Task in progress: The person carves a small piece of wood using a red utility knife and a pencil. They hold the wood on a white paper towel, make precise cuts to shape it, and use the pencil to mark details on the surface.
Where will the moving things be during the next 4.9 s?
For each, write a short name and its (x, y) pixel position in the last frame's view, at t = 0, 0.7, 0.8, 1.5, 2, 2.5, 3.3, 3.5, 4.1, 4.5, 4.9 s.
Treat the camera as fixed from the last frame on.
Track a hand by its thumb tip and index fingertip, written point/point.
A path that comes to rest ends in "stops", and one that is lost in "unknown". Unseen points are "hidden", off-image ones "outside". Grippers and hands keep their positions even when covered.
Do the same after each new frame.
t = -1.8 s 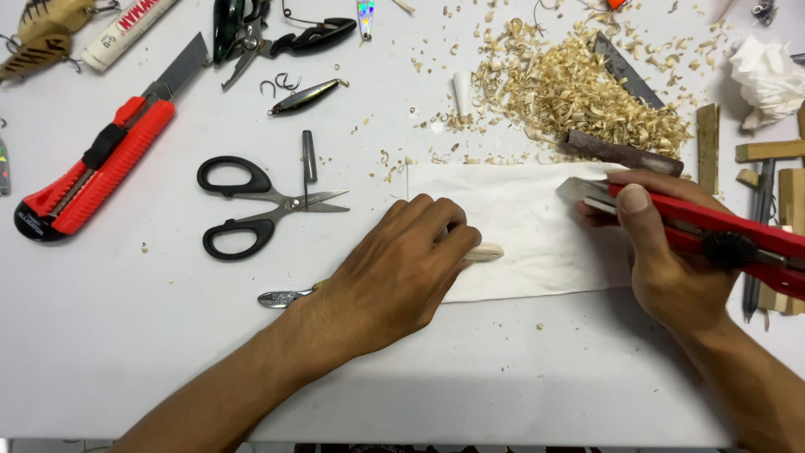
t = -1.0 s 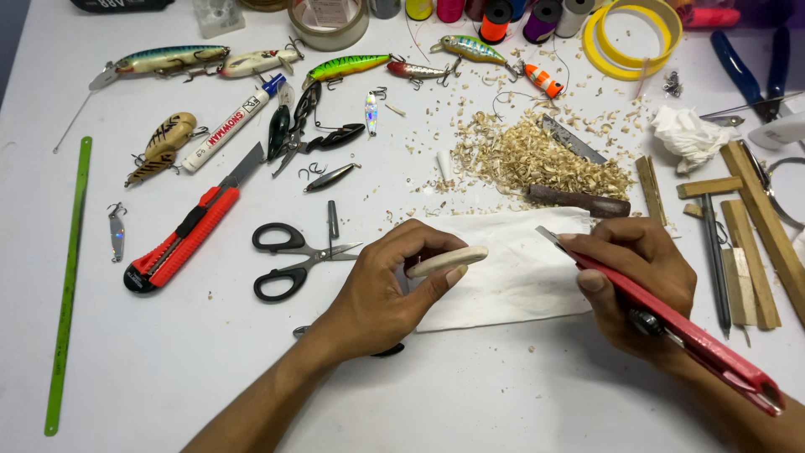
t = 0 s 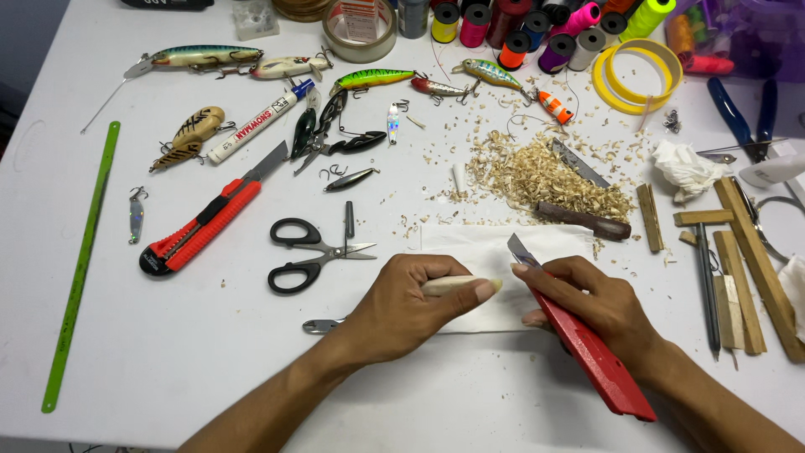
small carved wooden lure body: (458, 286) (452, 273) (447, 269) (455, 271) (451, 264) (476, 280) (527, 282) (527, 277) (541, 277) (545, 289) (544, 290)
dark red utility knife: (585, 337) (648, 257) (658, 258) (596, 289) (577, 294) (589, 286) (584, 270) (591, 255) (610, 283) stops
left hand: (493, 286)/(464, 312) (477, 303)/(435, 285) (474, 300)/(430, 291) (475, 282)/(444, 276) (472, 265)/(432, 285) (501, 296)/(463, 289) (540, 302)/(507, 286) (538, 294)/(499, 283) (560, 297)/(541, 281) (596, 315)/(598, 291) (544, 313)/(537, 268)
right hand: (526, 318)/(520, 267) (593, 231)/(557, 249) (609, 220)/(568, 220) (557, 333)/(564, 218) (626, 346)/(564, 216) (569, 287)/(571, 217) (568, 274)/(560, 249) (575, 262)/(588, 215) (559, 306)/(575, 261) (574, 312)/(578, 281) (582, 307)/(586, 291)

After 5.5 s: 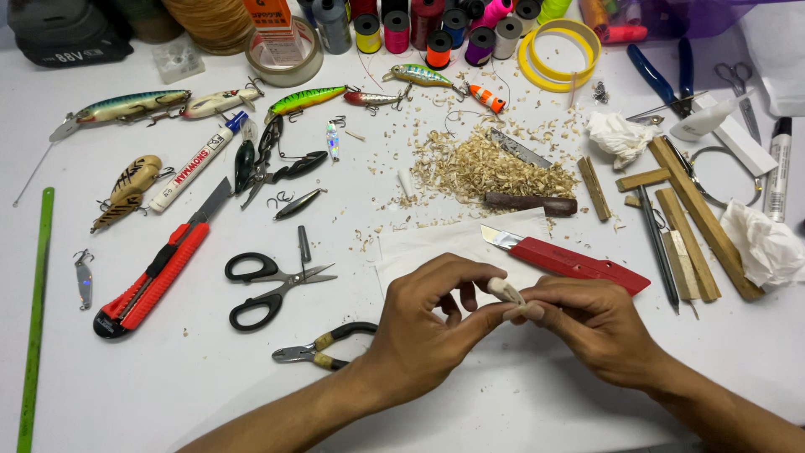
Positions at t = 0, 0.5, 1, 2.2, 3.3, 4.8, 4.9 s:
small carved wooden lure body: (507, 293) (497, 270) (484, 265) (484, 285) (471, 282) (460, 284) (459, 284)
dark gray pen-style pencil: (659, 248) (659, 248) (653, 223) (561, 303) (574, 275) (547, 297) (547, 297)
left hand: (519, 309)/(507, 283) (508, 283)/(501, 271) (494, 270)/(492, 267) (481, 291)/(473, 284) (467, 308)/(451, 279) (445, 307)/(450, 281) (445, 305)/(449, 281)
right hand: (526, 309)/(506, 310) (596, 258)/(603, 221) (651, 234)/(660, 208) (509, 279)/(499, 263) (546, 264)/(537, 222) (465, 293)/(461, 303) (467, 293)/(461, 301)

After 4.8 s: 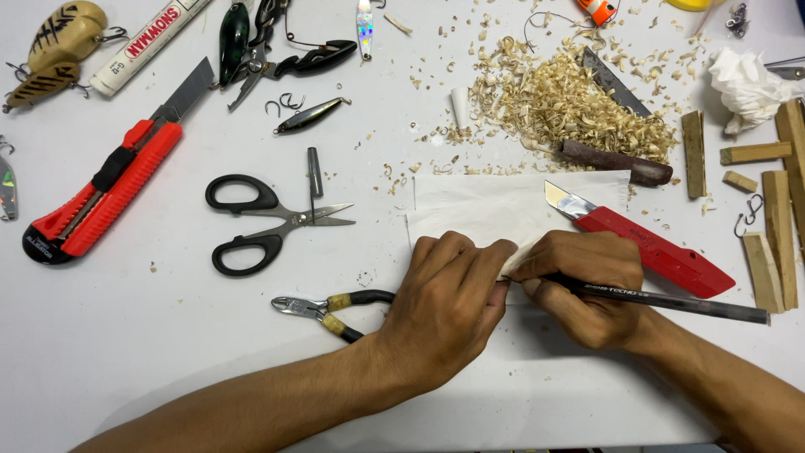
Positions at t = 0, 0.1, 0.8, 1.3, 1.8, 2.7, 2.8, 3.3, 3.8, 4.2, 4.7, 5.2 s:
small carved wooden lure body: (521, 257) (520, 257) (520, 258) (520, 259) (533, 249) (535, 270) (535, 270) (534, 267) (545, 265) (552, 263) (532, 250) (516, 253)
dark gray pen-style pencil: (642, 297) (641, 297) (641, 296) (669, 291) (626, 288) (617, 306) (616, 305) (606, 296) (609, 293) (620, 295) (596, 290) (674, 296)
left hand: (493, 281)/(510, 252) (494, 278)/(509, 252) (495, 279)/(510, 252) (496, 279)/(514, 248) (508, 270)/(519, 225) (546, 281)/(533, 230) (545, 283)/(535, 232) (544, 286)/(549, 246) (545, 288)/(548, 249) (545, 286)/(548, 245) (501, 252)/(505, 237) (494, 273)/(486, 246)
right hand: (528, 272)/(519, 282) (531, 271)/(519, 279) (529, 271)/(521, 281) (560, 262)/(543, 249) (539, 269)/(550, 225) (533, 289)/(522, 252) (532, 287)/(523, 251) (530, 285)/(537, 248) (536, 276)/(547, 245) (543, 272)/(552, 245) (525, 259)/(534, 232) (641, 251)/(547, 249)

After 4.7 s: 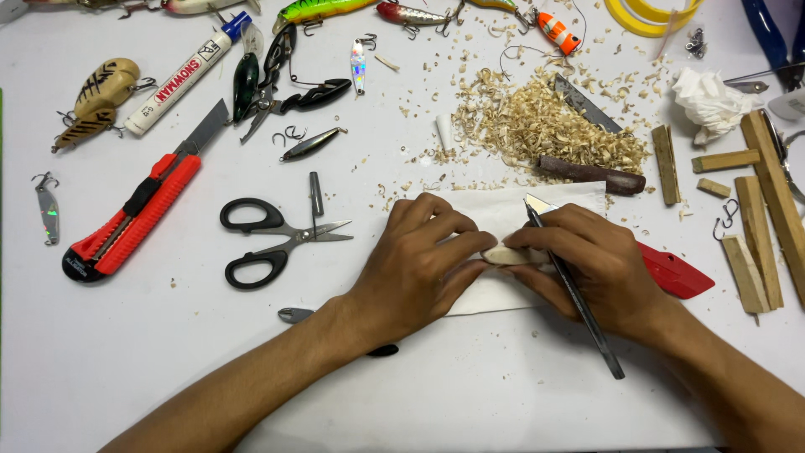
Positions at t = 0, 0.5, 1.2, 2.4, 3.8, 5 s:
small carved wooden lure body: (513, 255) (499, 258) (480, 263) (479, 264) (480, 266) (504, 266)
dark gray pen-style pencil: (574, 289) (635, 288) (589, 254) (585, 257) (584, 256) (628, 265)
left hand: (485, 258)/(487, 244) (483, 279)/(474, 255) (481, 273)/(473, 259) (479, 275)/(467, 263) (478, 276)/(468, 263) (497, 281)/(471, 280)
right hand: (509, 265)/(514, 239) (602, 248)/(525, 253) (499, 253)/(485, 265) (501, 255)/(483, 265) (503, 253)/(482, 263) (541, 242)/(530, 231)

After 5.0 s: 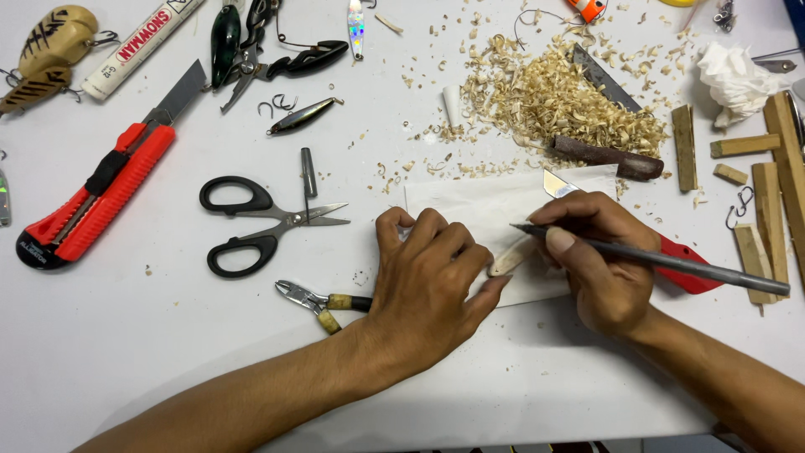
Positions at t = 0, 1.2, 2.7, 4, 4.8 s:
small carved wooden lure body: (513, 255) (526, 240) stops
dark gray pen-style pencil: (649, 258) (646, 304) (640, 303) stops
left hand: (505, 272)/(477, 270) (507, 287)/(526, 240) (494, 283)/(525, 254) stops
right hand: (555, 231)/(542, 218) (544, 272)/(527, 273) (535, 270)/(522, 271) stops

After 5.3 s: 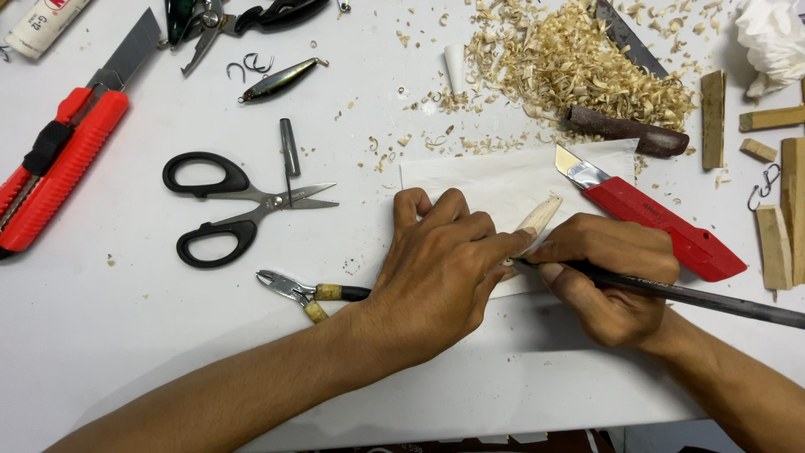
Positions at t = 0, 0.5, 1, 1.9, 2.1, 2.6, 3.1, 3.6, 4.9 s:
small carved wooden lure body: (535, 225) (535, 225) (535, 226) (535, 226) (535, 228) (545, 233) (539, 223) (551, 229) (641, 339)
dark gray pen-style pencil: (662, 291) (660, 288) (659, 288) (661, 288) (664, 284) (790, 183) outside outside outside
left hand: (497, 271)/(532, 239) (497, 271)/(532, 239) (495, 272)/(533, 240) (498, 268)/(533, 238) (499, 270)/(533, 239) (514, 269)/(525, 210) (540, 235)/(505, 223) (523, 241)/(519, 220) (642, 374)/(615, 366)

